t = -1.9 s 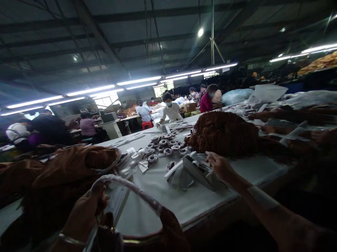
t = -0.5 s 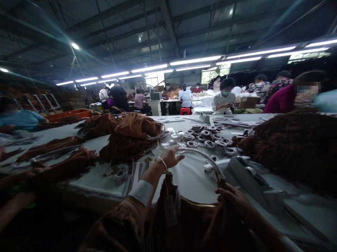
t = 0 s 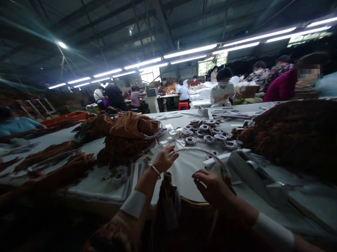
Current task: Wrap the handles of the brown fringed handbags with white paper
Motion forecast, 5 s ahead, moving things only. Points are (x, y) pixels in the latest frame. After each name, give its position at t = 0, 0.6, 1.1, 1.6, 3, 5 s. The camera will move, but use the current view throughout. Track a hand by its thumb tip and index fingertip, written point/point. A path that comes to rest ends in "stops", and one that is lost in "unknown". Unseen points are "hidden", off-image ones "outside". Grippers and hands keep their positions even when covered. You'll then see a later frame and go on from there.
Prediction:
brown fringed handbag: (192, 220) (196, 224) (212, 243) (198, 224) (195, 212) (192, 226)
left hand: (178, 156)/(177, 152) (175, 198)/(167, 192) (191, 212)/(183, 208) (180, 199)/(175, 194) (182, 161)/(180, 164) (192, 186)/(188, 185)
right hand: (197, 180)/(193, 179) (173, 199)/(178, 199) (180, 196)/(183, 208) (212, 177)/(206, 164) (203, 164)/(204, 167) unknown

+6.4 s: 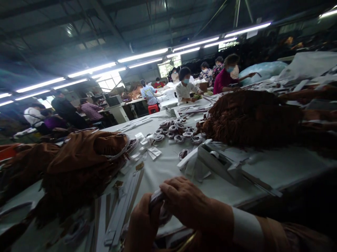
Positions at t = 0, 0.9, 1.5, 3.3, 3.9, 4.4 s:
brown fringed handbag: (182, 244) (196, 235) (193, 242) (171, 251) outside outside
brown and white paper strip: hidden (208, 178) (201, 174) (161, 196) (160, 190) (159, 197)
left hand: (157, 201)/(156, 204) (159, 204)/(156, 207) (158, 200)/(155, 206) (153, 198)/(152, 189) (150, 192)/(154, 206) (153, 197)/(158, 208)
right hand: (168, 202)/(161, 192) (220, 185)/(218, 187) (206, 184)/(208, 192) (155, 216)/(153, 215) (160, 209)/(160, 209) (166, 208)/(161, 215)

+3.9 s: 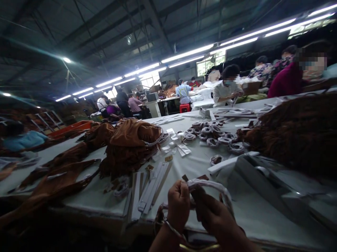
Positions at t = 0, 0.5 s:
right hand: (194, 198)/(191, 199) (201, 200)/(195, 204)

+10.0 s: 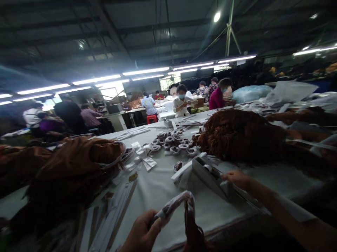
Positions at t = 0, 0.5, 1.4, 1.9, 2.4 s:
brown fringed handbag: hidden (166, 220) outside outside outside

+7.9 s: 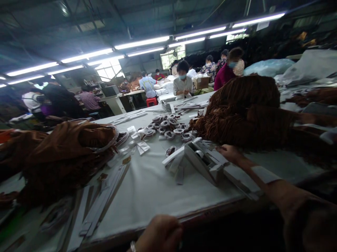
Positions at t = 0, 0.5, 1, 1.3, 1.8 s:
small thread snips: hidden (197, 180) (201, 191) (211, 197) (195, 196)
small white paper piece: (180, 175) (180, 175) (189, 193) (196, 212) hidden
left hand: (179, 221)/(177, 214) (177, 173)/(178, 173) (190, 184)/(188, 184) (186, 189)/(188, 190) (190, 222)/(194, 219)

